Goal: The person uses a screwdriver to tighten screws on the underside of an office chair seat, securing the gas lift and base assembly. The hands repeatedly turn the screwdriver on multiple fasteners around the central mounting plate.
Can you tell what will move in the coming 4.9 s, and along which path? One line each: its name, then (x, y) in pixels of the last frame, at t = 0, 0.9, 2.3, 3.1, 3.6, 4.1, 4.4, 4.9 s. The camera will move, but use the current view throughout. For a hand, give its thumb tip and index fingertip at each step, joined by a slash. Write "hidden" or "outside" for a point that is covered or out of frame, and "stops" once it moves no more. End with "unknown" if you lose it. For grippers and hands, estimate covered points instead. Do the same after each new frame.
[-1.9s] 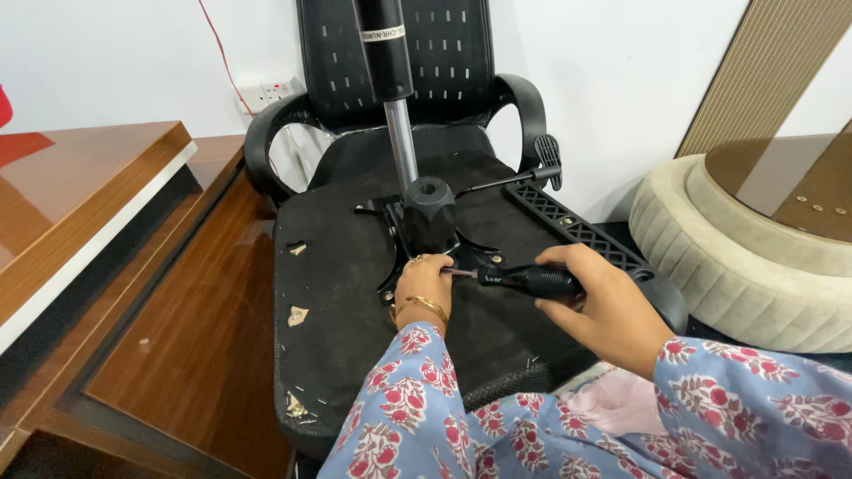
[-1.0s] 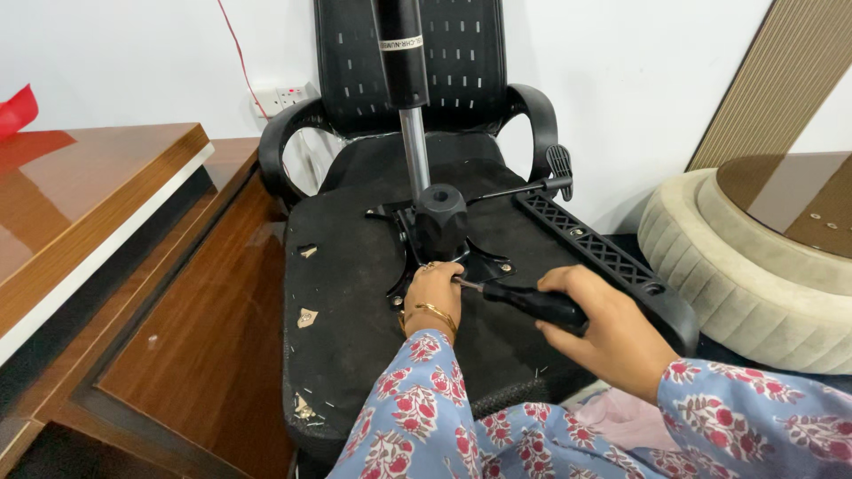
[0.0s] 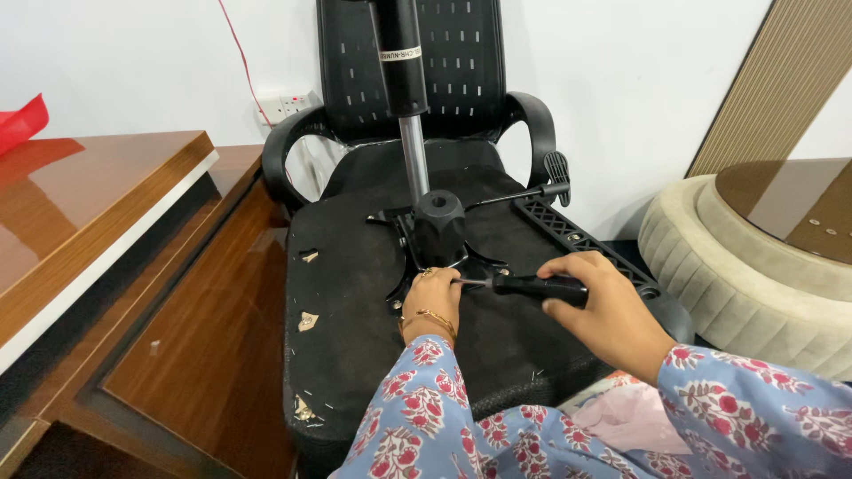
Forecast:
black-handled screwdriver: (527, 285) (525, 284) (517, 281) (530, 289) (562, 284) (567, 280) (564, 277) (564, 263)
left hand: (459, 281)/(455, 275) (457, 283)/(453, 275) (453, 282)/(454, 275) (454, 288)/(450, 275) (499, 282)/(501, 269) (497, 279)/(490, 268) (494, 276)/(490, 268) (504, 273)/(498, 263)
right hand: (547, 307)/(543, 273) (543, 291)/(564, 271) (538, 300)/(547, 261) (556, 287)/(560, 302) (586, 278)/(591, 294) (595, 273)/(602, 284) (594, 270)/(603, 285) (590, 262)/(600, 265)

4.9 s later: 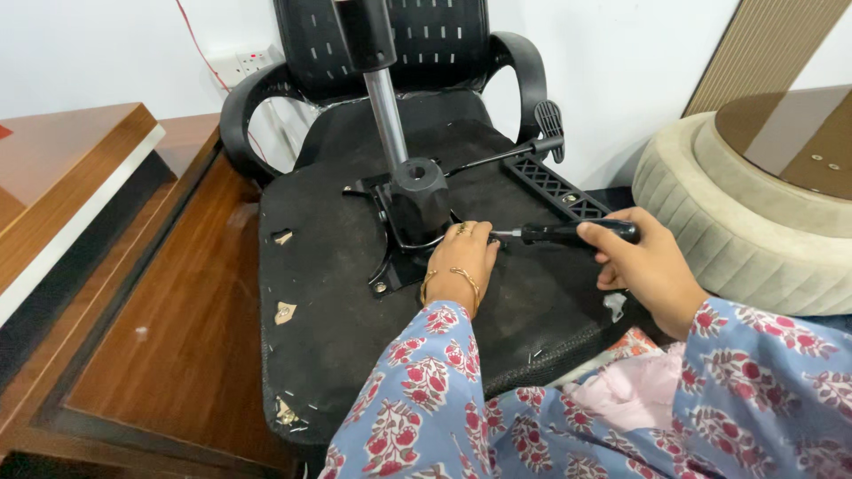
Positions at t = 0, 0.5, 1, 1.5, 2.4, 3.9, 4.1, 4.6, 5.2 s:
black-handled screwdriver: (559, 233) (550, 239) (552, 223) (540, 236) (542, 230) (535, 232) stops
left hand: (495, 246)/(488, 234) (493, 246)/(489, 233) (479, 240)/(488, 226) (477, 238)/(484, 232) (480, 231)/(479, 230) stops
right hand: (587, 231)/(598, 232) (583, 261)/(586, 225) (592, 225)/(592, 222) (583, 222)/(585, 230) (567, 255)/(578, 225) (563, 249)/(574, 239) (574, 214)/(582, 247) (566, 239)/(589, 259) (567, 233)/(575, 246)

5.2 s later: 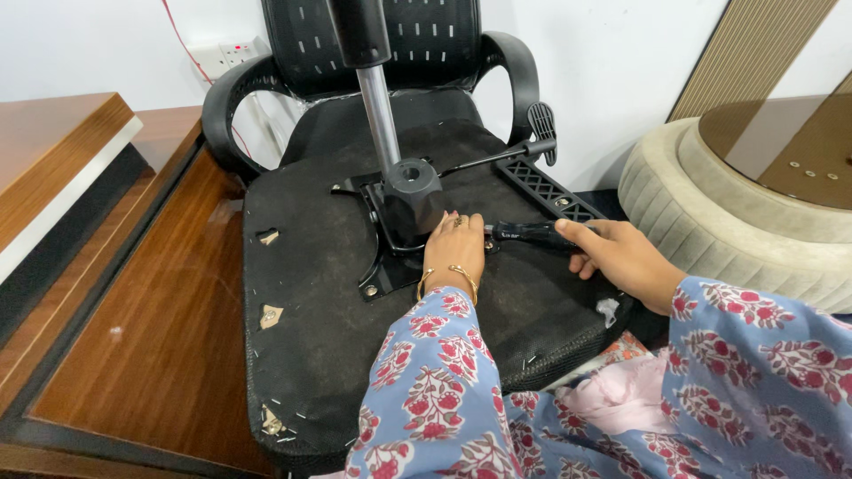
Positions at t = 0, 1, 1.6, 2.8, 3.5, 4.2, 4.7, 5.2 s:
right hand: (561, 234)/(568, 247) (555, 247)/(562, 248) (556, 263)/(572, 229) (556, 244)/(566, 262) (574, 226)/(578, 238) (549, 271)/(565, 237) (550, 266)/(572, 238) (556, 258)/(569, 254)

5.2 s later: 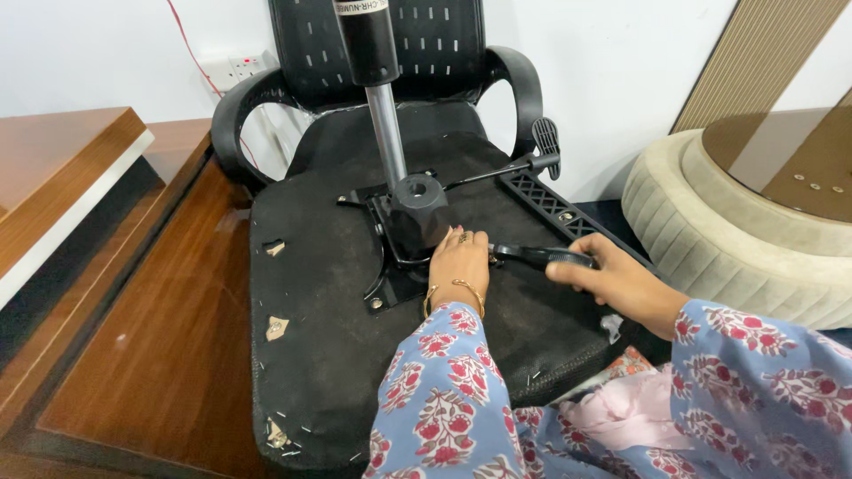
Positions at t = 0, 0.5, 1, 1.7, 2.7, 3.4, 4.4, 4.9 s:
black-handled screwdriver: (527, 254) (529, 252) (530, 252) (526, 254) (539, 241) (528, 255) stops
right hand: (558, 274)/(572, 270) (557, 250)/(571, 283) (559, 249)/(567, 285) (559, 273)/(567, 273) (578, 238)/(579, 248) (553, 287)/(560, 253) (552, 285)/(562, 263) (549, 287)/(558, 264)

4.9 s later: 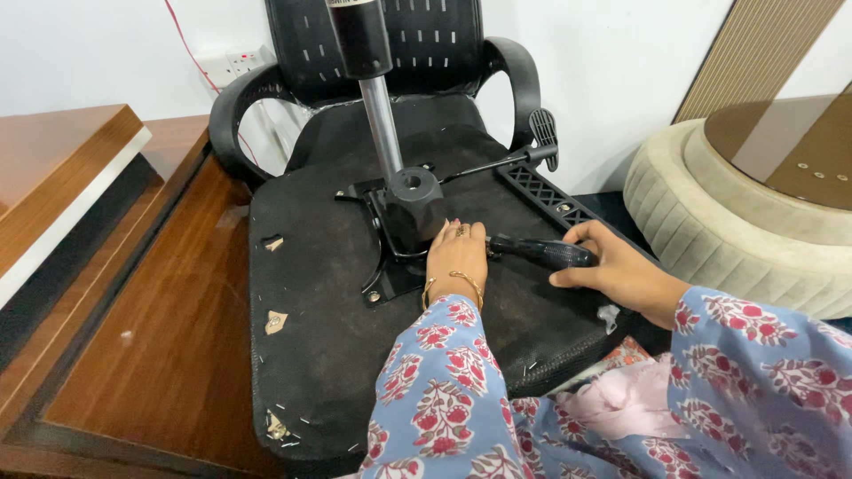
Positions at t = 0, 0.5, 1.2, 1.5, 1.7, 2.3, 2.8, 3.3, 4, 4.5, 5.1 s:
right hand: (551, 277)/(560, 255) (551, 280)/(563, 264) (562, 231)/(561, 269) (561, 256)/(567, 254) (562, 230)/(558, 265) (557, 269)/(567, 246) (559, 267)/(567, 253) (559, 256)/(573, 243) (561, 248)/(569, 263) (571, 238)/(575, 253) (567, 239)/(575, 259)

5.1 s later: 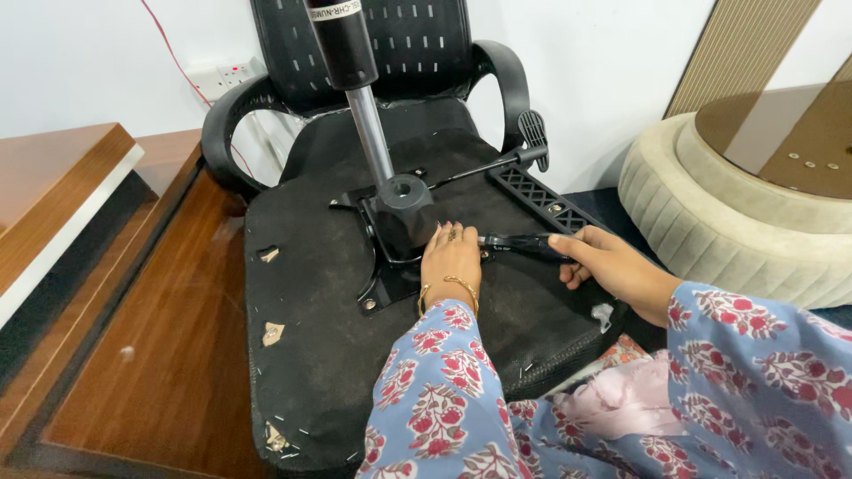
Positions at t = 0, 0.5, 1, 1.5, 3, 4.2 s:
black-handled screwdriver: (518, 243) (519, 241) (517, 242) (520, 241) (520, 241) (511, 211)
left hand: (473, 243)/(468, 236) (468, 240)/(467, 235) (472, 243)/(467, 237) (477, 242)/(468, 238) (474, 241)/(467, 238) (437, 243)/(430, 243)
right hand: (555, 240)/(565, 259) (556, 242)/(562, 261) (560, 239)/(560, 258) (559, 236)/(562, 256) (552, 254)/(560, 266) (546, 200)/(545, 183)

